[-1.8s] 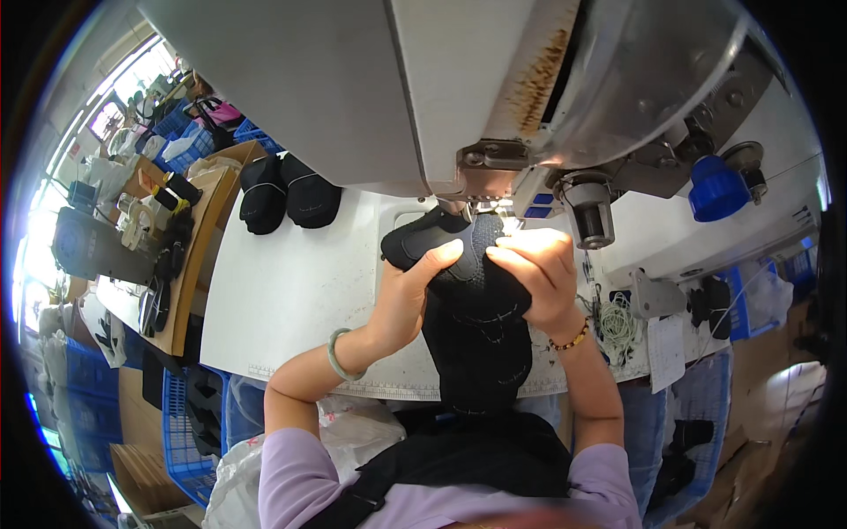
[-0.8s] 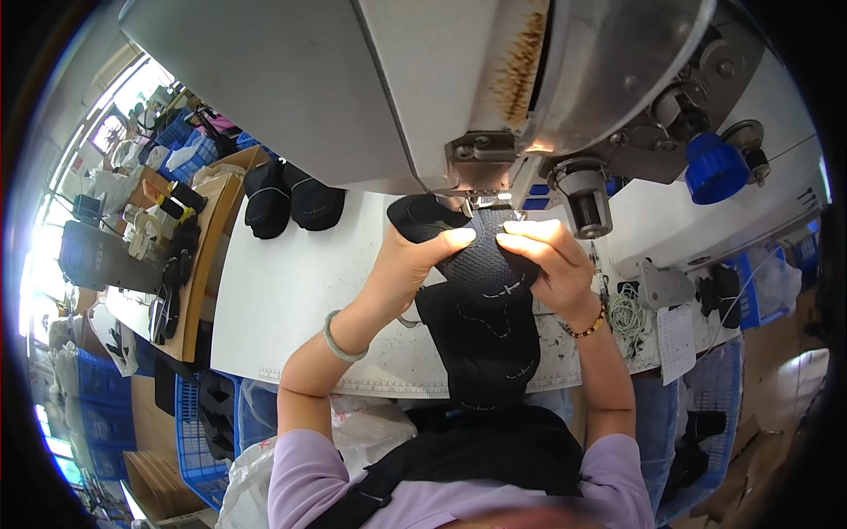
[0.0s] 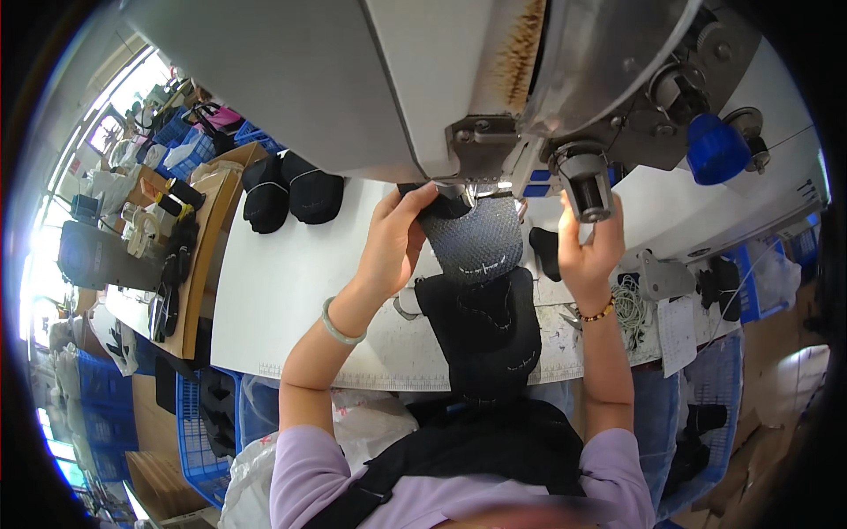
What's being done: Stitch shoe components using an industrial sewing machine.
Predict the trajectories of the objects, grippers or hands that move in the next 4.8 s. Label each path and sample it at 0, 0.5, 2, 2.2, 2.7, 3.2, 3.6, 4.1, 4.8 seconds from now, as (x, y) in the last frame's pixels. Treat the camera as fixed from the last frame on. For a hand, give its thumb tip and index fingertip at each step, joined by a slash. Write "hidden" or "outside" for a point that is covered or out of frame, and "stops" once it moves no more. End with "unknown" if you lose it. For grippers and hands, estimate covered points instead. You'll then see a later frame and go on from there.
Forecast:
black mesh shoe tongue with patch: (468, 231) (329, 260) (308, 291) stops
black mesh shoe tongue: (487, 336) (487, 336) (485, 301) (472, 286) (467, 291) (467, 290) (465, 305) (441, 281) (463, 247)
black T-shaped overlay patch: (544, 249) (548, 248) (504, 287) (485, 275) (481, 267) (479, 265) (472, 259) (429, 238) (459, 212)
left hand: (429, 191)/(442, 188) (318, 238)/(312, 234) (471, 303)/(463, 287) (480, 289)/(487, 269) (477, 274)/(488, 267) (474, 273)/(487, 269) (462, 260)/(477, 258) (419, 238)/(433, 230) (448, 191)/(465, 189)
right hand: (565, 207)/(565, 195) (565, 238)/(573, 228) (495, 316)/(503, 318) (487, 306)/(496, 298) (499, 270)/(515, 274) (495, 267)/(512, 272) (529, 256)/(542, 258) (488, 274)/(460, 269) (491, 259)/(480, 223)

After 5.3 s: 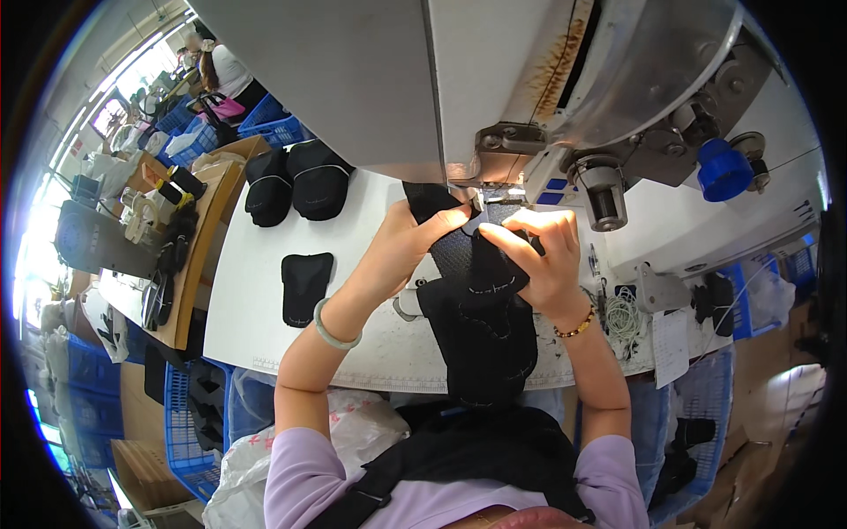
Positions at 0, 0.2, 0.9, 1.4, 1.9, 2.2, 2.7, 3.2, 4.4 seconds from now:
black mesh shoe tongue: (470, 249) (471, 249) (468, 237) (469, 236) (478, 229) stops
black T-shaped overlay patch: (466, 218) (465, 217) (453, 208) (435, 206) (439, 212) (445, 218) (443, 233) (449, 237) (476, 236)
left hand: (459, 209)/(467, 202) (457, 212)/(466, 205) (451, 207)/(462, 198) (451, 211)/(460, 205) (445, 222)/(456, 225) (417, 198)/(444, 205) (443, 211)/(451, 200) (448, 216)/(458, 203) (439, 259)/(459, 238)
right hand: (485, 262)/(488, 226) (491, 265)/(482, 232) (496, 264)/(483, 238) (516, 252)/(503, 233) (539, 231)/(541, 216) (542, 228)/(542, 208) (543, 218)/(549, 193) (542, 224)/(551, 202) (499, 250)/(506, 282)

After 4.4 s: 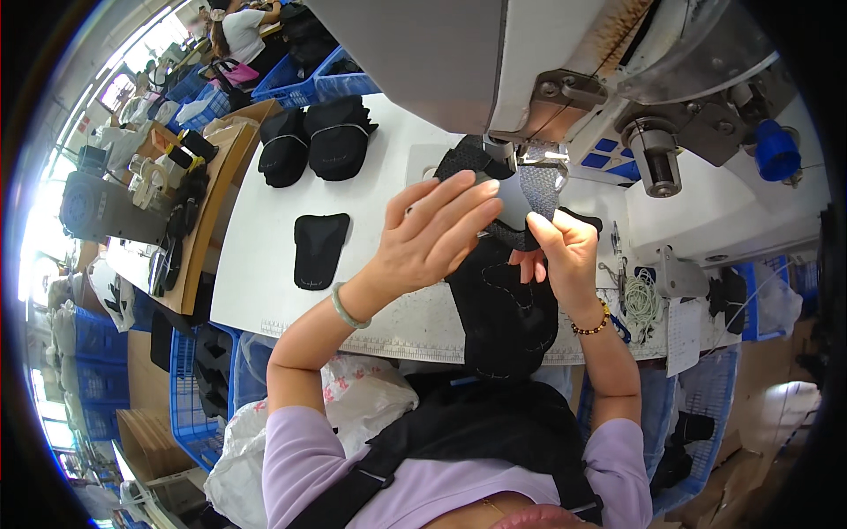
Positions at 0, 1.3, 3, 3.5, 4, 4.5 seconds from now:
black mesh shoe tongue: (503, 193) (507, 198) (509, 188) (507, 184) (475, 200) (504, 227)
black T-shaped overlay patch: (506, 198) (500, 192) (495, 179) (494, 178) (468, 197) (499, 212)
left hand: (465, 221)/(489, 199) (470, 197)/(494, 181) (461, 185)/(487, 173) (460, 196)/(489, 179) (451, 203)/(486, 175) (453, 229)/(500, 192)
right hand: (527, 215)/(532, 249) (534, 216)/(522, 202) (517, 217)/(521, 196) (520, 219)/(520, 204) (523, 216)/(524, 195) (518, 242)/(526, 229)

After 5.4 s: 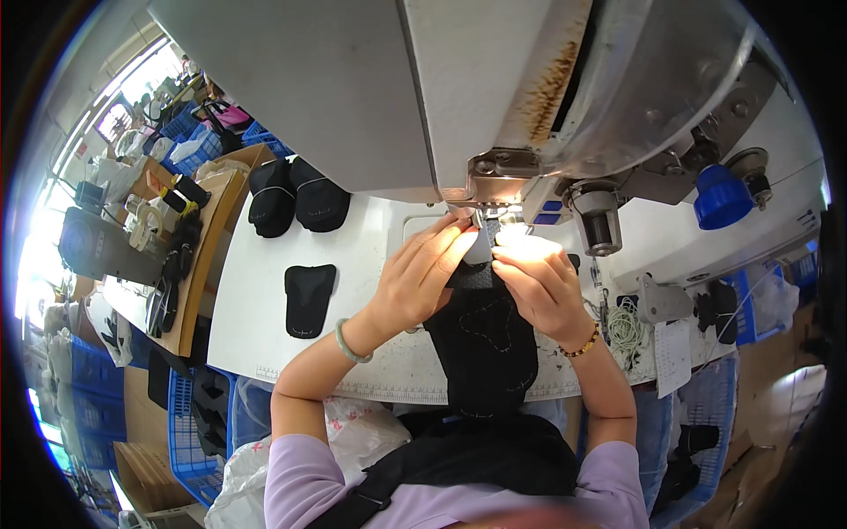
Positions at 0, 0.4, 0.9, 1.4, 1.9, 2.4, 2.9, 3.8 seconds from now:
black mesh shoe tongue: (476, 257) (473, 247) (465, 234) (450, 229) (445, 248) (454, 265) (463, 267) (487, 267)
black T-shaped overlay patch: (476, 246) (473, 237) (461, 226) (444, 220) (444, 227) (444, 235) (444, 253) (453, 244)
left hand: (439, 265)/(466, 229) (447, 245)/(464, 219) (433, 223)/(439, 199) (445, 196)/(456, 188) (441, 214)/(461, 206) (446, 232)/(459, 219) (454, 246)/(464, 223) (477, 248)/(477, 231)
right hand: (505, 279)/(497, 263) (502, 267)/(494, 254) (493, 253)/(494, 233) (499, 253)/(495, 235) (496, 255)/(494, 235) (489, 281)/(476, 263) (502, 280)/(492, 257) (517, 270)/(518, 247)

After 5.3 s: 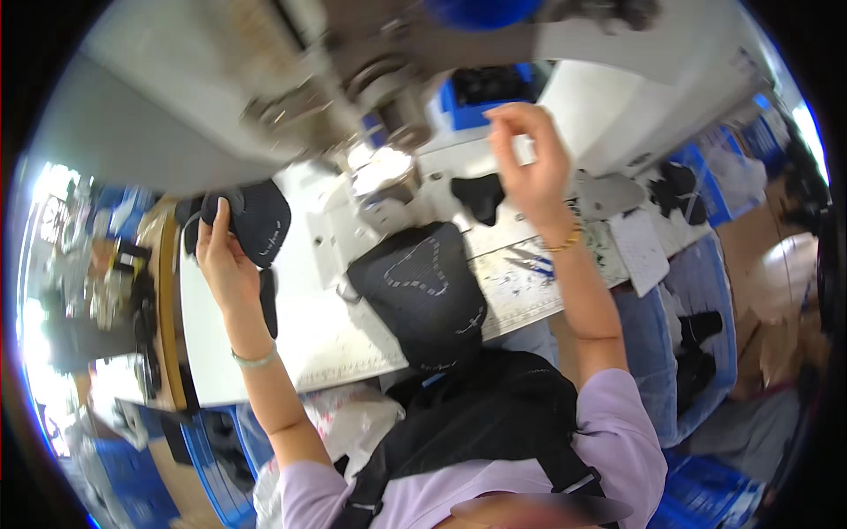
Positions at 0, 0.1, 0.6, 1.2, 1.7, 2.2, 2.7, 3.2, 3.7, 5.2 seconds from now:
black mesh shoe tongue: (249, 222) (227, 247) (269, 304) (263, 281) (259, 296) stops
black T-shaped overlay patch: (222, 206) (207, 234) (263, 293) (261, 274) (260, 278) stops
black mesh shoe tongue: (423, 294) (423, 294) (423, 294) (423, 294) (423, 294) (415, 278) (389, 257) (387, 255) (387, 254) (366, 223)
black T-shaped overlay patch: (478, 196) (478, 196) (468, 199) (454, 208) (433, 250) (421, 264) (389, 248) (379, 241) (380, 238) (341, 195)
left hand: (225, 207)/(226, 197) (203, 248)/(206, 239) (253, 294)/(243, 303) (289, 287)/(250, 266) (308, 273)/(270, 256) (409, 272)/(394, 256) (384, 242)/(391, 223) (393, 246)/(403, 231) (391, 242)/(404, 233) (344, 170)/(357, 158)
right hand: (494, 135)/(496, 124) (487, 156)/(493, 144) (484, 195)/(492, 191) (487, 207)/(497, 208) (462, 248)/(467, 247) (432, 285)/(437, 284) (426, 245)/(446, 217) (414, 223)/(433, 220) (413, 221)/(431, 219) (415, 217)/(383, 190)

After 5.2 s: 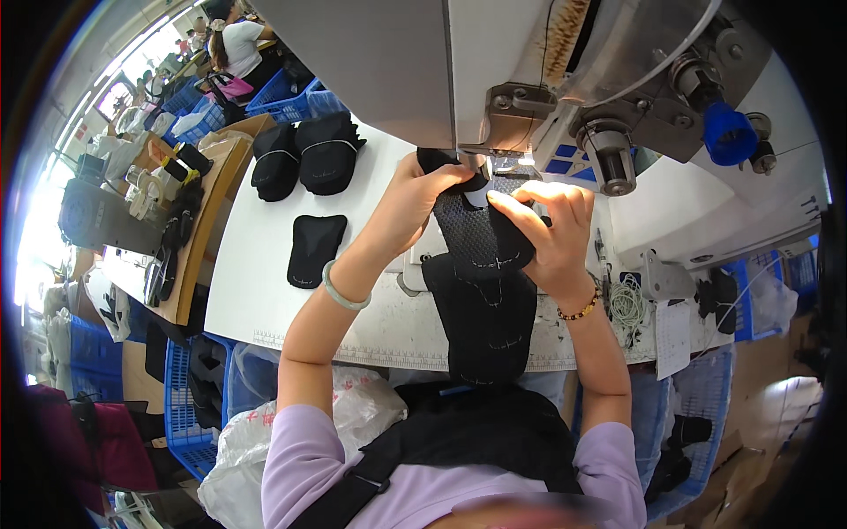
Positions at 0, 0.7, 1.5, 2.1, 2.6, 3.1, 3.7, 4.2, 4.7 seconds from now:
left hand: (466, 165)/(478, 160) (471, 180)/(478, 171) (470, 184)/(475, 172) (457, 154)/(450, 133) (480, 162)/(474, 158) (468, 162)/(466, 156) stops

